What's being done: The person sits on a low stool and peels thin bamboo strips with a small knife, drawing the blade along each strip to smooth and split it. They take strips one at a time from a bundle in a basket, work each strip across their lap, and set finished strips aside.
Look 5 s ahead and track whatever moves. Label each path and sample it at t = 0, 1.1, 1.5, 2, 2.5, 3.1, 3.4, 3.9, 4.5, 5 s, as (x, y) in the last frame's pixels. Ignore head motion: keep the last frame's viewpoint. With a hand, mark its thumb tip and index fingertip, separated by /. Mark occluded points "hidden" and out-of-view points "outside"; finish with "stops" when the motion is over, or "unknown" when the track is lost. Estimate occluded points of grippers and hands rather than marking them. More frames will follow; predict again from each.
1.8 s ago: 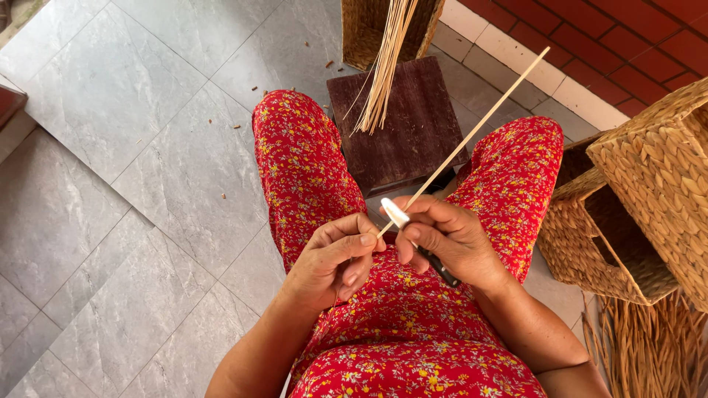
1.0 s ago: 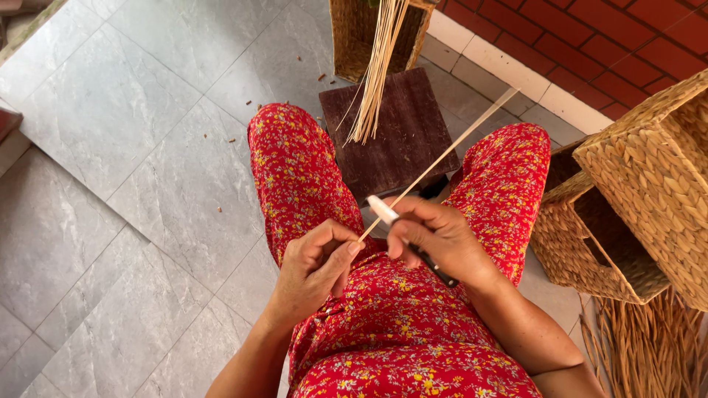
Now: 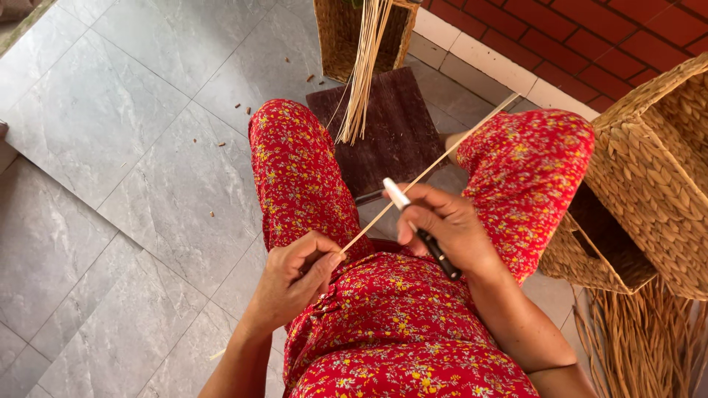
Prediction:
thin bamboo strip: (376, 219) (362, 209) (357, 193) (380, 203) (365, 220) (329, 204) (370, 205) (363, 218) (319, 191) (377, 163)
small black-handled knife: (420, 228) (410, 220) (434, 211) (402, 238) (420, 225) (464, 209) (395, 242) (407, 233) (449, 207) (395, 223)
left hand: (336, 256)/(337, 262) (340, 229)/(335, 223) (329, 235)/(334, 235) (341, 246)/(341, 251) (328, 256)/(328, 258) (294, 254)/(298, 255) (335, 247)/(337, 246) (333, 248)/(332, 251) (299, 235)/(305, 234) (386, 214)/(383, 207)
right hand: (408, 211)/(392, 193) (398, 196)/(383, 187) (427, 189)/(413, 154) (388, 221)/(369, 206) (412, 200)/(395, 185) (458, 184)/(444, 154) (374, 227)/(355, 208) (395, 213)/(378, 200) (444, 185)/(442, 147) (390, 226)/(393, 170)

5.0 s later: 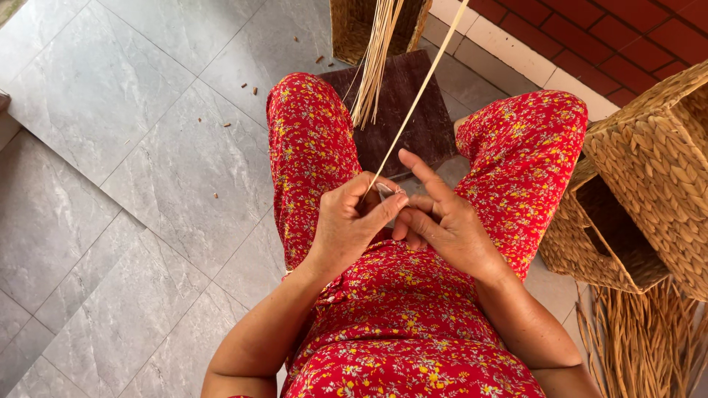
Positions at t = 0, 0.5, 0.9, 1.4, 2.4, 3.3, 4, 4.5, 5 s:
thin bamboo strip: (393, 146) (412, 165) (386, 154) (383, 205) (364, 212) (386, 207) (382, 206) (387, 188) (387, 204)
small black-handled knife: (407, 210) (474, 213) (447, 226) (413, 228) (419, 218) (414, 227) (464, 195) (416, 234) (420, 220)
left hand: (399, 200)/(396, 193) (405, 210)/(392, 191) (371, 188)/(386, 183) (373, 219)/(386, 213) (369, 224)/(364, 205) (368, 223)/(376, 227) (347, 231)/(356, 232) (360, 215)/(368, 215) (365, 223)/(376, 223)
right hand: (403, 213)/(407, 155) (472, 190)/(458, 177) (441, 223)/(424, 201) (407, 221)/(389, 187) (410, 212)/(392, 179) (407, 222)/(385, 194) (463, 190)/(446, 155) (415, 229)/(394, 185) (418, 215)/(396, 189)

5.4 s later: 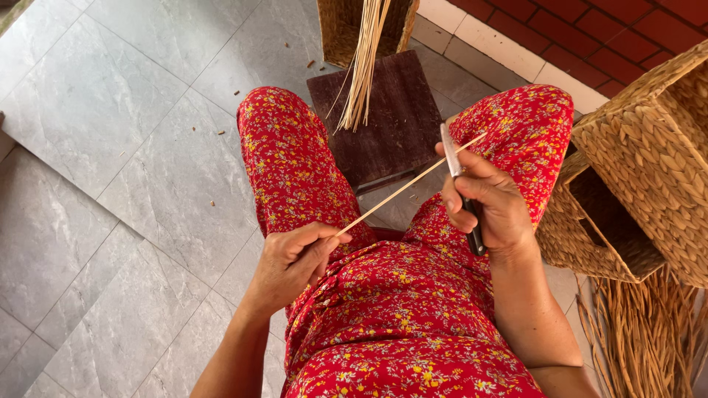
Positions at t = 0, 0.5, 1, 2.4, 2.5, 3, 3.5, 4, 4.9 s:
thin bamboo strip: (376, 207) (357, 193) (368, 208) (323, 154) (345, 163) (432, 134) (433, 119) (416, 143) (374, 187)
small black-handled knife: (461, 188) (430, 215) (413, 217) (381, 211) (390, 200) (409, 190) (382, 218) (406, 198) (472, 161)
left hand: (332, 238)/(345, 240) (327, 226)/(340, 225) (343, 228)/(354, 229) (280, 152)/(280, 140) (302, 164)/(304, 151) (336, 197)/(337, 180) (335, 213)/(349, 222) (314, 231)/(328, 239) (275, 255)/(288, 261)
right hand: (462, 183)/(442, 151) (430, 209)/(412, 163) (409, 210)/(386, 187) (373, 212)/(357, 156) (382, 196)/(367, 152) (405, 182)/(386, 150) (374, 212)/(354, 179) (400, 192)/(383, 162) (472, 151)/(465, 118)

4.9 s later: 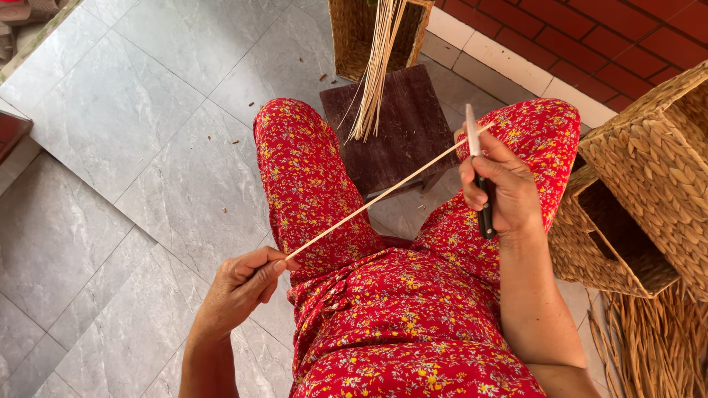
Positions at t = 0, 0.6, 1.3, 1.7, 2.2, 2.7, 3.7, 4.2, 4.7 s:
thin bamboo strip: (382, 196) (333, 156) (452, 124) (438, 153) (395, 193) (354, 142) (452, 138) (420, 177) (401, 195)
small black-handled knife: (479, 171) (533, 154) (392, 225) (425, 205) (488, 179) (479, 194) (404, 228) (455, 196) (496, 181)
left hand: (282, 261)/(295, 267) (261, 253)/(276, 257) (342, 228)/(354, 232) (325, 239)/(335, 245) (291, 254)/(302, 258) (290, 237)/(305, 237) (347, 229)/(358, 232) (316, 247)/(325, 252) (296, 258)/(307, 259)
right hand: (479, 161)/(473, 128) (528, 144)/(525, 105) (383, 223)/(362, 197) (422, 197)/(407, 168) (489, 171)/(482, 137) (476, 190)/(465, 143) (400, 224)/(378, 198) (452, 191)/(434, 160) (497, 172)/(486, 136)

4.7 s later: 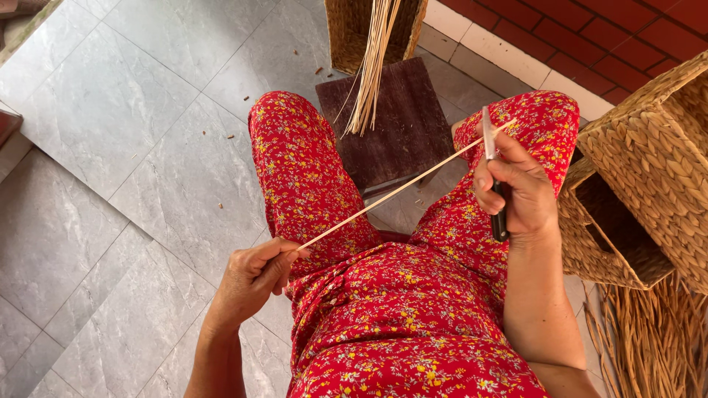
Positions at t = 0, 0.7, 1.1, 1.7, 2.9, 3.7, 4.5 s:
thin bamboo strip: (398, 189) (371, 131) (449, 124) (423, 151) (353, 124) (379, 124) (350, 131)
small black-handled knife: (493, 174) (440, 199) (392, 230) (432, 197) (485, 187) (454, 206) (426, 227)
left hand: (293, 254)/(305, 254) (302, 226)/(316, 226) (343, 218)/(354, 219) (314, 236)/(323, 239) (296, 227)/(310, 226) (340, 203)/(356, 200) (357, 155)/(363, 160)
right hand: (495, 165)/(484, 128) (436, 194)/(422, 148) (382, 228)/(358, 192) (428, 194)/(410, 156) (480, 176)/(507, 121) (443, 189)/(441, 157) (403, 219)/(396, 190)

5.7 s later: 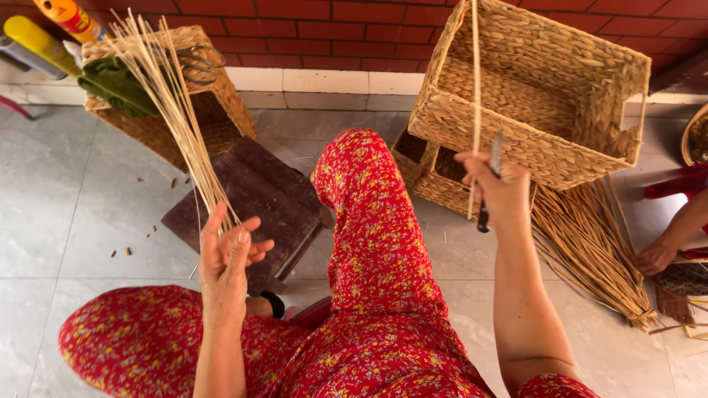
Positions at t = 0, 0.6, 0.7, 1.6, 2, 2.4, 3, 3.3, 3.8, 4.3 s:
thin bamboo strip: (477, 99) (518, 99) (504, 99) (249, 151) (239, 150) (232, 156) (271, 158) (281, 148) (254, 209) (268, 149)
small black-handled knife: (490, 180) (516, 175) (507, 182) (344, 239) (336, 236) (333, 241) (368, 229) (346, 228) (339, 216) (337, 220)
left hand: (241, 232)/(223, 204) (242, 256)/(231, 234) (249, 253)/(236, 228) (247, 176)/(199, 115) (252, 182)/(251, 196) (212, 171)/(179, 126) (158, 182)/(183, 183) (283, 233)/(288, 217) (284, 231)/(299, 243) (300, 237)/(310, 254)
right hand: (465, 160)/(459, 158) (500, 146)/(493, 142) (489, 157)/(481, 151) (325, 238)/(314, 240) (319, 235)/(308, 239) (318, 240)/(307, 246) (354, 226)/(343, 231) (331, 219)/(325, 225) (319, 210)/(305, 197) (319, 210)/(306, 212)

